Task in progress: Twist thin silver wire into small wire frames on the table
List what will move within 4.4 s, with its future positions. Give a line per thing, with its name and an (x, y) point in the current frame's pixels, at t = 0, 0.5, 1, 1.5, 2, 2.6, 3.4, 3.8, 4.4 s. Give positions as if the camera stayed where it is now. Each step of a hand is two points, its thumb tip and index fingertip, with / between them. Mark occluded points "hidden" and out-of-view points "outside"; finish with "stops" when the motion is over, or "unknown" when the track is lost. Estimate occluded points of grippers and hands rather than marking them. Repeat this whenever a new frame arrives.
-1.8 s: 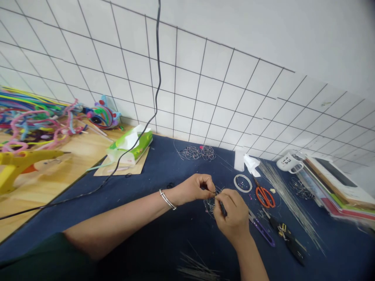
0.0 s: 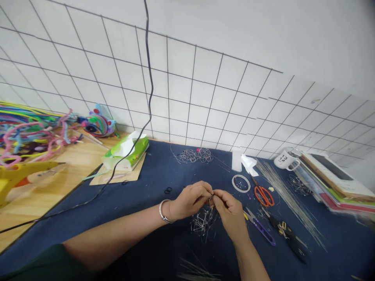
looped silver wire frame: (203, 218) (210, 197) (208, 191) (208, 201) (203, 206) (203, 207) (204, 208) (199, 210) (201, 211)
left hand: (207, 197)/(209, 199) (205, 185)/(209, 188) (197, 181)/(202, 183) (204, 185)/(202, 191) (209, 186)/(210, 192) (207, 194)/(211, 195) (208, 198)/(208, 203) (209, 197)/(206, 197) (206, 195)/(210, 196)
right hand: (216, 198)/(211, 193) (222, 197)/(218, 195) (224, 194)/(221, 194) (225, 191)/(223, 194) (219, 191)/(216, 192) (213, 201)/(209, 201) (216, 201)/(211, 193) (212, 200)/(209, 196) (212, 200)/(211, 198)

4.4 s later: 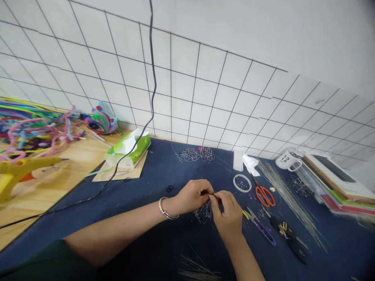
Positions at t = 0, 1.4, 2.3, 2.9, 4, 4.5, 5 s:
left hand: (208, 194)/(212, 195) (209, 197)/(207, 188) (214, 197)/(215, 195) (215, 195)/(214, 194) (210, 194)/(211, 195) (209, 194)/(214, 197) (213, 196)/(213, 199)
right hand: (214, 199)/(213, 197) (213, 201)/(208, 200) (220, 196)/(219, 195) (219, 195)/(218, 195) (221, 195)/(220, 195) (218, 200)/(214, 197) (216, 205)/(212, 198)

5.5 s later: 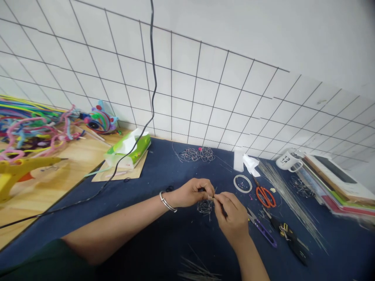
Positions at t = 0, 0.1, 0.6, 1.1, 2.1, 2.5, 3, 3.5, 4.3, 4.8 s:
looped silver wire frame: (205, 206) (205, 206) (204, 210) (203, 205) (200, 214) (200, 218) (201, 215) (202, 219) (201, 217) (204, 216)
right hand: (219, 202)/(214, 197) (219, 203)/(214, 199) (218, 202)/(215, 205) (220, 200)/(218, 190) (218, 198)/(212, 202) (220, 198)/(217, 202) (219, 199)/(214, 204) (219, 201)/(216, 206) (219, 201)/(217, 201) (217, 200)/(216, 202)

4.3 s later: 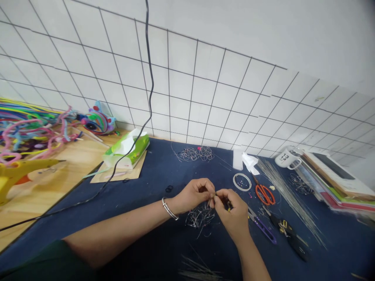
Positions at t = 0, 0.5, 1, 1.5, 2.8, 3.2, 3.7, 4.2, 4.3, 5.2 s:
looped silver wire frame: (200, 215) (203, 214) (205, 215) (207, 212) (204, 207) (204, 209) (204, 209) (204, 205) (205, 206) (197, 211)
left hand: (215, 195)/(212, 194) (215, 194)/(211, 193) (214, 195)/(212, 196) (215, 193)/(212, 193) (213, 188)/(210, 186) (215, 191)/(214, 190) (213, 195)/(217, 196) (214, 194)/(214, 196) (215, 192)/(214, 194) (212, 198)/(210, 202)
right hand: (218, 199)/(216, 199) (216, 199)/(215, 201) (217, 198)/(214, 200) (219, 197)/(218, 200) (216, 192)/(217, 192) (213, 195)/(211, 197) (217, 195)/(215, 194) (219, 195)/(217, 192) (219, 193)/(218, 191) (216, 196)/(217, 194)

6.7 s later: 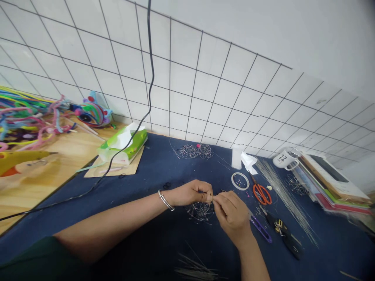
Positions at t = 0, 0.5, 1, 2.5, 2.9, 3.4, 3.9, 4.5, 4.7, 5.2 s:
looped silver wire frame: (200, 210) (199, 214) (197, 217) (197, 221) (200, 215) (204, 210) (204, 210) (203, 216) (203, 212) (203, 212)
left hand: (213, 200)/(211, 204) (214, 195)/(213, 198) (214, 190)/(212, 193) (213, 191)/(212, 195) (215, 192)/(212, 196) (214, 193)/(212, 198) (215, 192)/(212, 198) (212, 192)/(212, 195) stops
right hand: (218, 202)/(212, 201) (219, 201)/(215, 204) (220, 198)/(215, 197) (217, 198)/(215, 201) (214, 198)/(214, 202) (215, 199)/(216, 199) (217, 200)/(216, 204) (222, 197)/(219, 199) (220, 198)/(216, 199) (218, 198)/(215, 199)

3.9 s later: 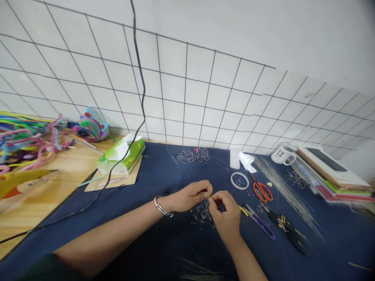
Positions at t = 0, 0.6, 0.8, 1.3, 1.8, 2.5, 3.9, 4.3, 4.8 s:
looped silver wire frame: (202, 212) (201, 217) (201, 214) (201, 213) (203, 214) (202, 210) (208, 214) (208, 210) (197, 194)
left hand: (210, 193)/(209, 198) (209, 193)/(209, 196) (209, 193)/(209, 196) (207, 192)/(209, 197) (209, 195)/(210, 199) (205, 196)/(210, 197) (209, 195)/(211, 198) (207, 185)/(207, 190) (195, 167)/(196, 173)

